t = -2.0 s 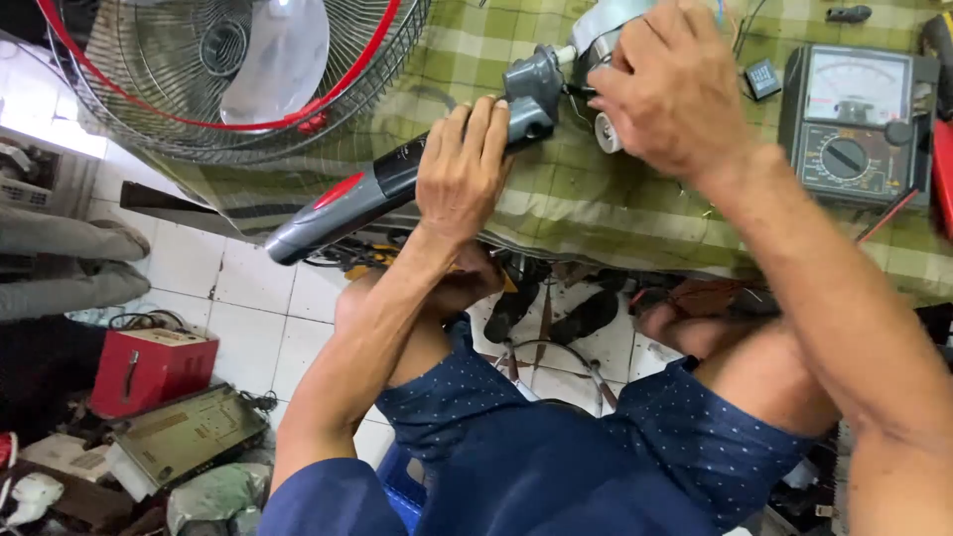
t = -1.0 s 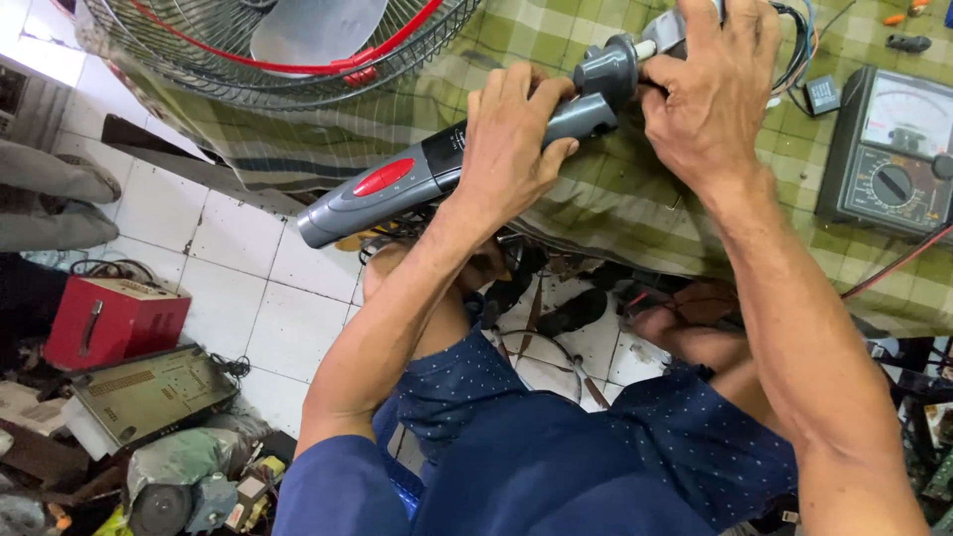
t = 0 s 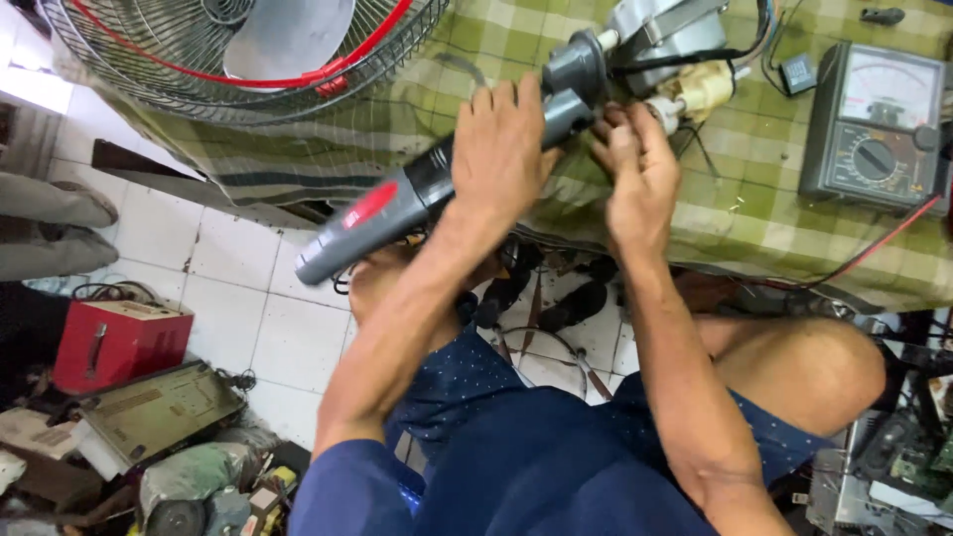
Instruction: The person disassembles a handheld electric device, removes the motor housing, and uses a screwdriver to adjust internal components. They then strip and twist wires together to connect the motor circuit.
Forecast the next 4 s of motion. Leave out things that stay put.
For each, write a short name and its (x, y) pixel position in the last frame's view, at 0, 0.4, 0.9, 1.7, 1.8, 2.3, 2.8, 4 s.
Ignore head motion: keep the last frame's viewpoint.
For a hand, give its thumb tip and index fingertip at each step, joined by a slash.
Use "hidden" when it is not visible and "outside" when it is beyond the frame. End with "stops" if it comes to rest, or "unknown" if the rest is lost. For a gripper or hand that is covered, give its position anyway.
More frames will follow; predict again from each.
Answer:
grey fan column with motor: (554, 113) (576, 168) (554, 185) (541, 192) stops
left hand: (556, 152)/(531, 91) (576, 215)/(547, 126) (550, 249)/(521, 158) (545, 250)/(529, 166) (544, 248)/(529, 166) (544, 246)/(534, 168) (545, 245)/(532, 168) (541, 254)/(530, 169)
right hand: (621, 129)/(620, 99) (637, 114)/(614, 120) (618, 113)/(609, 148) (584, 127)/(598, 146) (572, 127)/(578, 131) (593, 134)/(602, 154) (588, 121)/(590, 123) (592, 120)/(585, 130)

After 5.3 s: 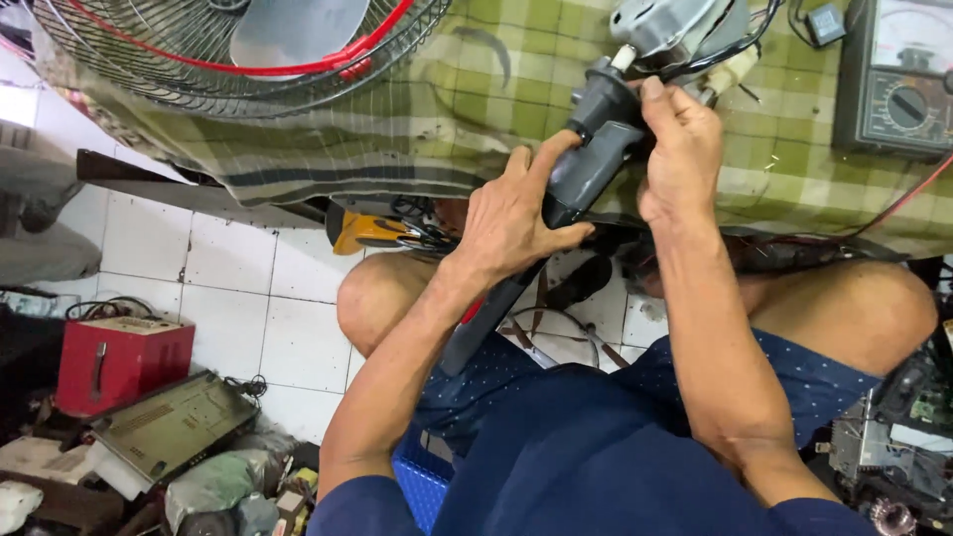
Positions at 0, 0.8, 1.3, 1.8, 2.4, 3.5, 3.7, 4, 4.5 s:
right hand: (648, 80)/(630, 90) (646, 81)/(639, 97) (638, 85)/(645, 112) (639, 88)/(636, 109) (631, 86)/(642, 122) (645, 82)/(636, 97) (638, 100)/(667, 130) (640, 102)/(656, 129) (666, 81)/(639, 91)

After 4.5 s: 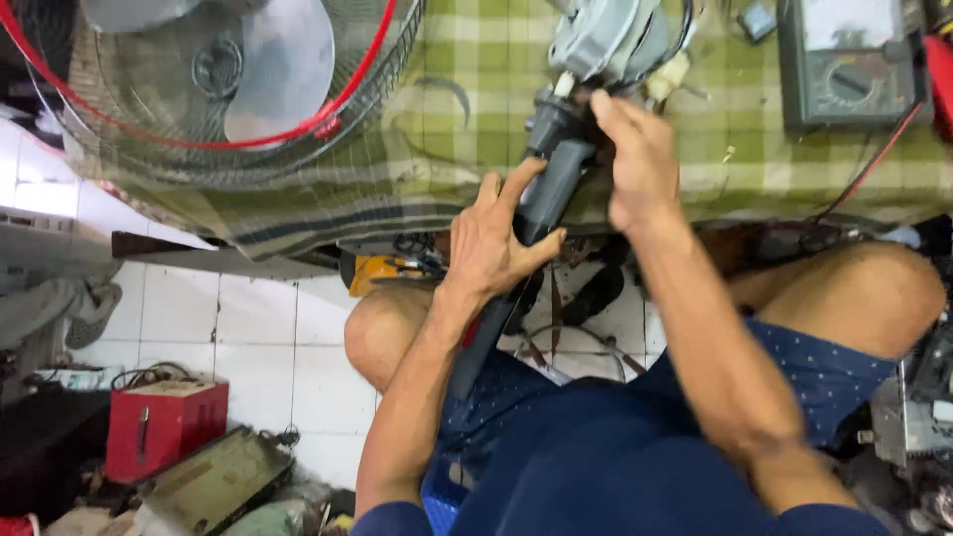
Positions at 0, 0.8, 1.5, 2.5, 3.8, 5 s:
right hand: (597, 98)/(579, 110) (578, 108)/(581, 111) (580, 110)/(584, 120) (578, 107)/(572, 109) (583, 111)/(581, 111) (589, 110)/(585, 106)

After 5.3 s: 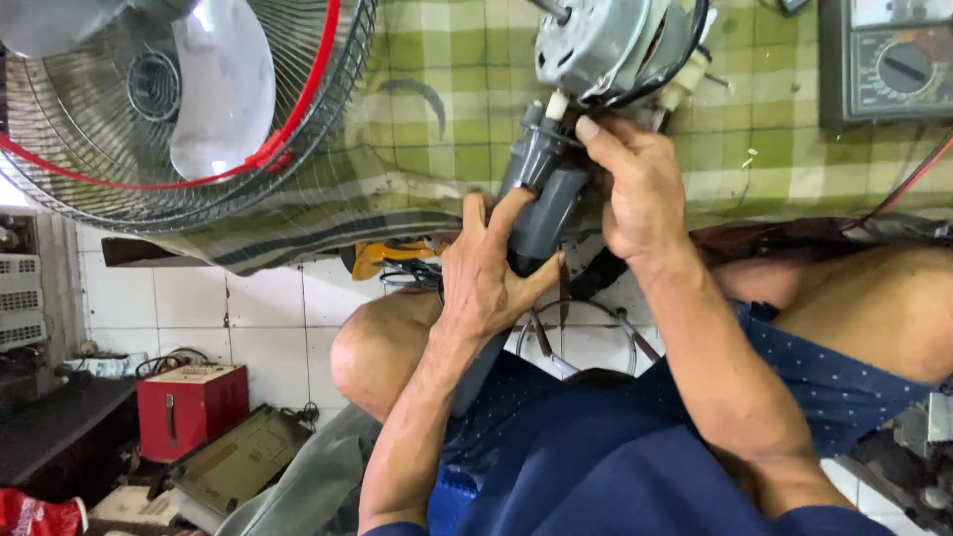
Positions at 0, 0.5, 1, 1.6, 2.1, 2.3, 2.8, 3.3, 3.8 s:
grey fan column with motor: (546, 211) (545, 208) (540, 213) (541, 211) (543, 212) (543, 211) (544, 213) (526, 192) (518, 174)
left hand: (561, 258)/(529, 188) (562, 258)/(524, 189) (560, 259)/(510, 188) (559, 258)/(507, 189) (561, 256)/(510, 197) (562, 257)/(521, 195) (568, 249)/(522, 192) (551, 239)/(500, 165) (539, 216)/(488, 143)
right hand: (563, 118)/(560, 121) (574, 132)/(574, 125) (575, 132)/(576, 136) (572, 131)/(575, 119) (572, 134)/(581, 134) (575, 135)/(579, 134) (567, 130)/(561, 137) (661, 180)/(644, 151) (773, 29)/outside

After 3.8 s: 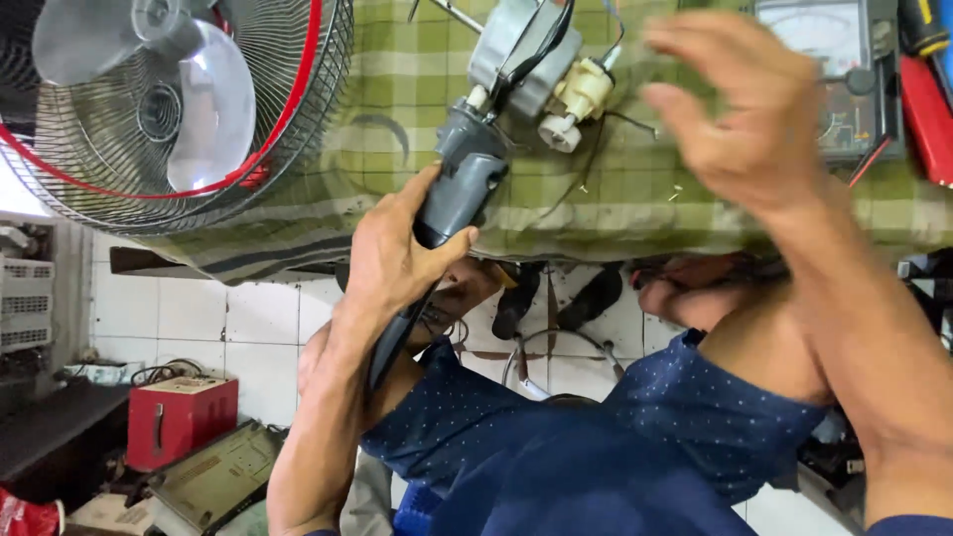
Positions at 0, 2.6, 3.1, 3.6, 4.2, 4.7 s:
needle-nose pliers: hidden hidden hidden outside outside (952, 63)
left hand: (474, 230)/(436, 166) (474, 265)/(429, 211) (470, 275)/(426, 219) (471, 275)/(436, 218) (469, 271)/(437, 218) (467, 272)/(434, 209)

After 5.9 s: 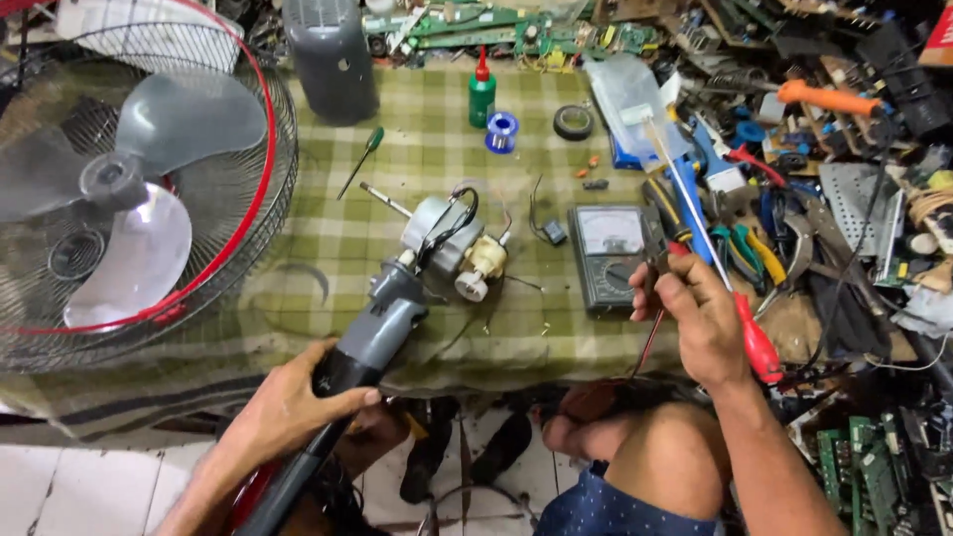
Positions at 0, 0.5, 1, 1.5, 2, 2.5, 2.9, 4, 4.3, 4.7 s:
grey fan column with motor: (378, 331) (380, 322) (369, 323) (416, 341) (440, 337) (441, 342) (444, 348) stops
needle-nose pliers: (655, 253) (600, 263) (467, 304) (513, 234) (496, 312) (462, 333) (456, 336) (484, 357) (485, 344) (478, 355)
left hand: (373, 393)/(346, 349) (373, 393)/(340, 338) (360, 394)/(327, 333) (424, 412)/(391, 357) (470, 403)/(402, 351) (472, 408)/(405, 352) (476, 409)/(406, 352) (478, 415)/(412, 355) stops
right hand: (663, 279)/(651, 278) (604, 274)/(605, 287) (472, 322)/(497, 328) (487, 263)/(520, 259) (497, 340)/(532, 337) (489, 349)/(504, 367) (482, 349)/(505, 373) (500, 386)/(533, 398) (510, 389)/(522, 395) (495, 394)/(518, 409)

